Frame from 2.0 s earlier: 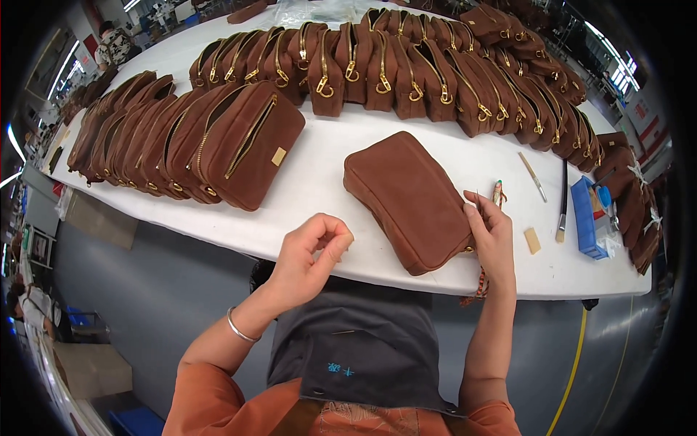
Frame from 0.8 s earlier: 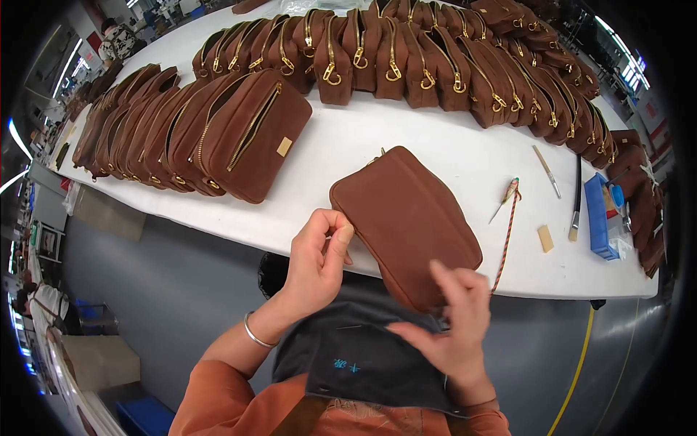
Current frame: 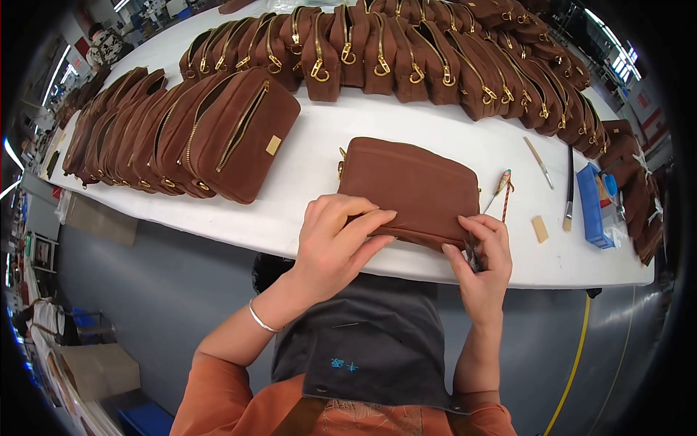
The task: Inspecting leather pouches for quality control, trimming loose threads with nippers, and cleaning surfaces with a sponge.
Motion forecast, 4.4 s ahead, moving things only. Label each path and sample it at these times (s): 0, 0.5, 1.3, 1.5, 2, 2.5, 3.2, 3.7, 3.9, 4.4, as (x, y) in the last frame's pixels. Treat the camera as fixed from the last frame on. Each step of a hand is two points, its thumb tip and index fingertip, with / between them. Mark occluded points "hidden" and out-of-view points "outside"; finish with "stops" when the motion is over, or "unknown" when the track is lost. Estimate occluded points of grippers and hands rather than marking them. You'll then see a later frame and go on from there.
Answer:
brown leather pouch with gold zippers: (409, 192) (409, 190) (404, 190) (404, 190) (394, 188) (400, 180) (396, 168) (399, 170) stops
metal thread nippers: (474, 256) (469, 253) (502, 236) (502, 225) (502, 250) stops
left hand: (381, 242)/(386, 216) (388, 222)/(388, 216) (307, 290)/(302, 288) (286, 300)/(285, 294) (294, 281)/(284, 286) (333, 210)/(320, 162) (357, 193)/(331, 129) (328, 170)/(310, 127) (345, 139)/(348, 122) (385, 136)/(393, 130)
right hand: (448, 249)/(463, 221) (443, 246)/(459, 219) (474, 233)/(484, 212) (484, 220)/(497, 202) (461, 220)/(478, 195) (462, 212)/(479, 182) (470, 179)/(480, 151) (468, 185)/(482, 150) unknown

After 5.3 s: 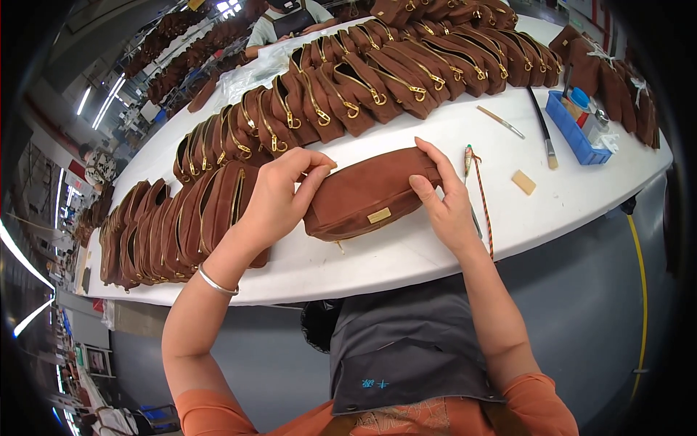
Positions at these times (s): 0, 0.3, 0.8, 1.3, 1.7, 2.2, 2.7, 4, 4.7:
brown leather pouch with gold zippers: (369, 194) (369, 194) (367, 197) (367, 218) (368, 226) (360, 227) (359, 225) (360, 205) (376, 205)
metal thread nippers: (476, 222) (476, 222) (476, 222) (476, 222) (476, 222) (476, 222) (476, 222) (440, 218) (403, 255)
left hand: (325, 170)/(326, 166) (331, 171)/(330, 165) (280, 160)/(287, 171) (274, 316)/(273, 289) (327, 232)/(324, 215) (282, 300)/(279, 302) (329, 255)/(301, 213) (360, 240)/(347, 231) (373, 248)/(372, 241)

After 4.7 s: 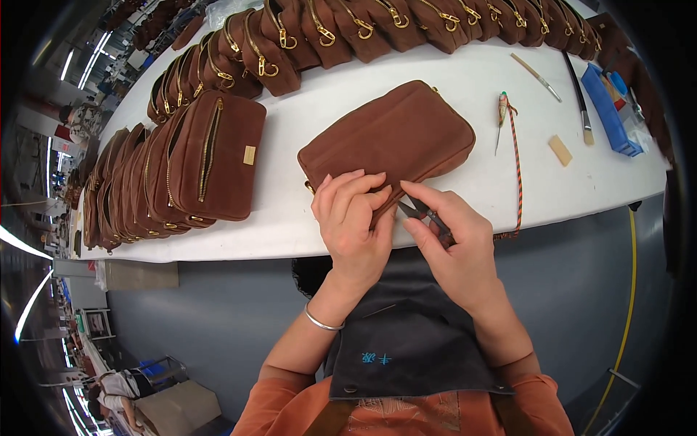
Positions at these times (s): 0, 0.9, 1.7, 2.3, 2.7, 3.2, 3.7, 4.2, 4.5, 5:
brown leather pouch with gold zippers: (388, 145) (389, 146) (389, 147) (327, 136) (349, 174) (352, 179) (355, 175) stops
metal thread nippers: (427, 217) (420, 201) (417, 203) (459, 225) (445, 216) (463, 243) (450, 254) (455, 256) (465, 246) (458, 245)
left hand: (384, 200)/(385, 193) (389, 200)/(386, 193) (388, 200)/(386, 193) (287, 175)/(307, 147) (357, 214)/(375, 229) (395, 248)/(393, 227) (410, 233)/(414, 213) (392, 231)/(387, 227) (342, 285)/(336, 292) (366, 268)/(360, 259)
right hand: (413, 224)/(409, 184) (414, 219)/(404, 191) (413, 222)/(400, 193) (442, 224)/(442, 190) (426, 223)/(441, 175) (420, 234)/(434, 218) (415, 242)/(428, 237) (419, 245)/(424, 240) (430, 232)/(434, 231) (425, 232)/(429, 228)

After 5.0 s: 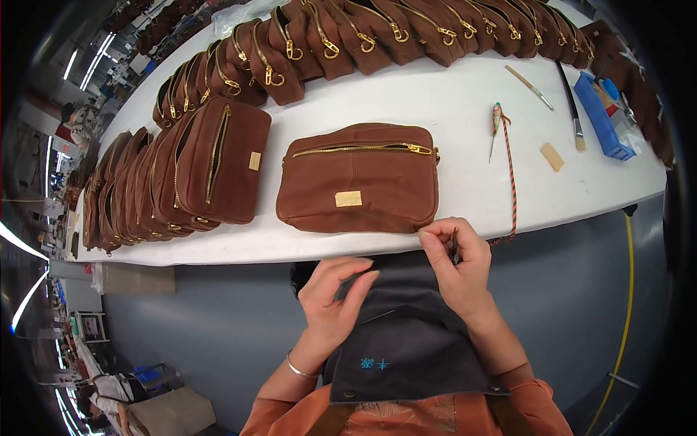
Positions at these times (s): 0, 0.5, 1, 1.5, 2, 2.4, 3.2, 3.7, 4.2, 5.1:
brown leather pouch with gold zippers: (358, 179) (358, 179) (358, 179) (358, 179) (360, 179) (358, 160) (373, 168) (383, 173) (247, 154) (268, 163)
metal thread nippers: (454, 246) (469, 246) (458, 244) (485, 205) (475, 184) stops
left hand: (366, 272)/(360, 263) (398, 240)/(389, 240) (370, 243)/(363, 241) (334, 284)/(327, 288) (280, 191)/(269, 172) (294, 205)/(252, 156) (308, 222)/(291, 177) (334, 212)/(310, 168) (279, 204)/(220, 178) (277, 212)/(241, 194)
right hand: (423, 236)/(427, 232) (433, 235)/(437, 234) (427, 235)/(429, 235) (462, 194)/(464, 193) (454, 162)/(466, 136) (434, 170)/(443, 120) (430, 191)/(455, 120) (434, 191)/(463, 113) (416, 194)/(414, 157) (325, 203)/(326, 148)

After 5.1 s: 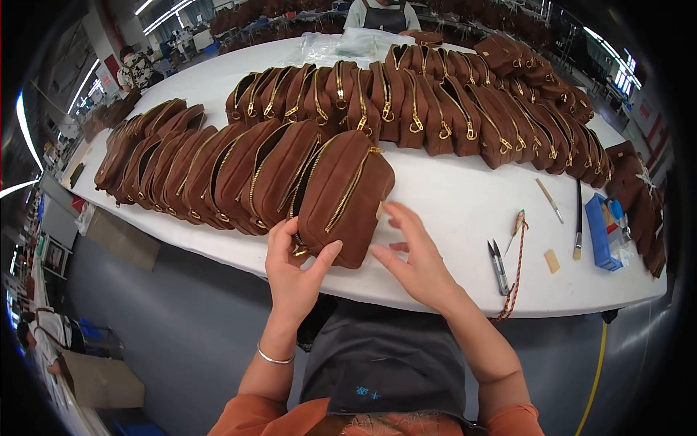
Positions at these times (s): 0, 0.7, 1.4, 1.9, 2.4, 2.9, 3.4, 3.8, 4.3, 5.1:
brown leather pouch with gold zippers: (343, 199) (401, 225) (408, 255) (407, 277) (420, 283) (442, 286) (444, 289) (441, 286) (428, 282) (430, 281)
green-tipped awl with braided orange cord: (517, 225) (517, 225) (517, 225) (517, 225) (521, 225) (553, 278) (515, 287) (486, 322) (461, 320) (511, 295)
left hand: (336, 243)/(308, 215) (373, 291)/(361, 251) (383, 294)/(369, 262) (373, 235)/(387, 224) (392, 247)/(405, 234) (424, 263)/(433, 240) (430, 277)/(440, 251) (432, 274)/(441, 251) (415, 259)/(424, 242) (413, 261)/(421, 242)
right hand: (378, 250)/(391, 206) (442, 234)/(470, 184) (453, 245)/(463, 200) (450, 250)/(458, 216) (525, 241)/(526, 230) (522, 267)/(533, 260) (466, 280)/(481, 273) (450, 282)/(455, 286) (430, 266)/(438, 272) (473, 280)/(483, 282)

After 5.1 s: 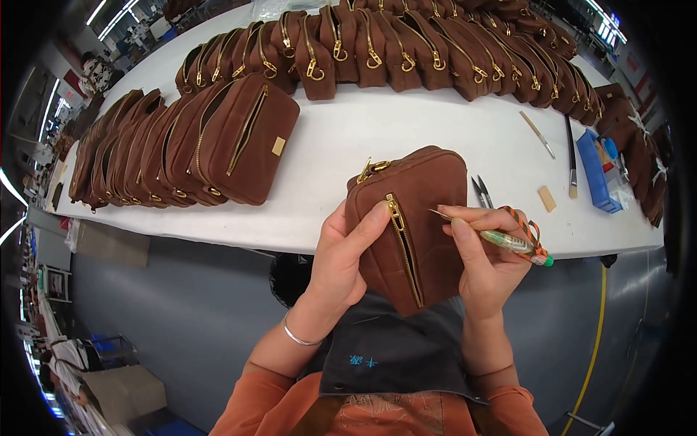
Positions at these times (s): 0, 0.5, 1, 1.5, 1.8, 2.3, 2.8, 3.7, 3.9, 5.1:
brown leather pouch with gold zippers: (408, 229) (383, 206) (365, 186) (364, 194) (389, 203) (397, 263) (396, 269) (408, 273) stops
green-tipped awl with braided orange cord: (505, 241) (525, 233) (463, 243) (475, 244) (519, 207) (482, 206) (471, 201) (471, 184) (469, 185) (449, 261)
left hand: (380, 207)/(390, 184) (332, 184)/(347, 159) (335, 222)/(336, 183) (341, 255)/(347, 204) (413, 308)/(431, 275) (419, 221)/(435, 189) (406, 215)/(403, 206) (404, 186)/(406, 206) (405, 186)/(409, 208) (406, 190)/(412, 209)
right hand: (456, 224)/(469, 226) (474, 227)/(485, 220) (425, 250)/(418, 238) (428, 244)/(419, 246) (463, 205)/(447, 215) (430, 223)/(417, 219) (431, 219)/(420, 223) (424, 198)/(427, 190) (422, 204)/(427, 193) (413, 232)/(409, 224)

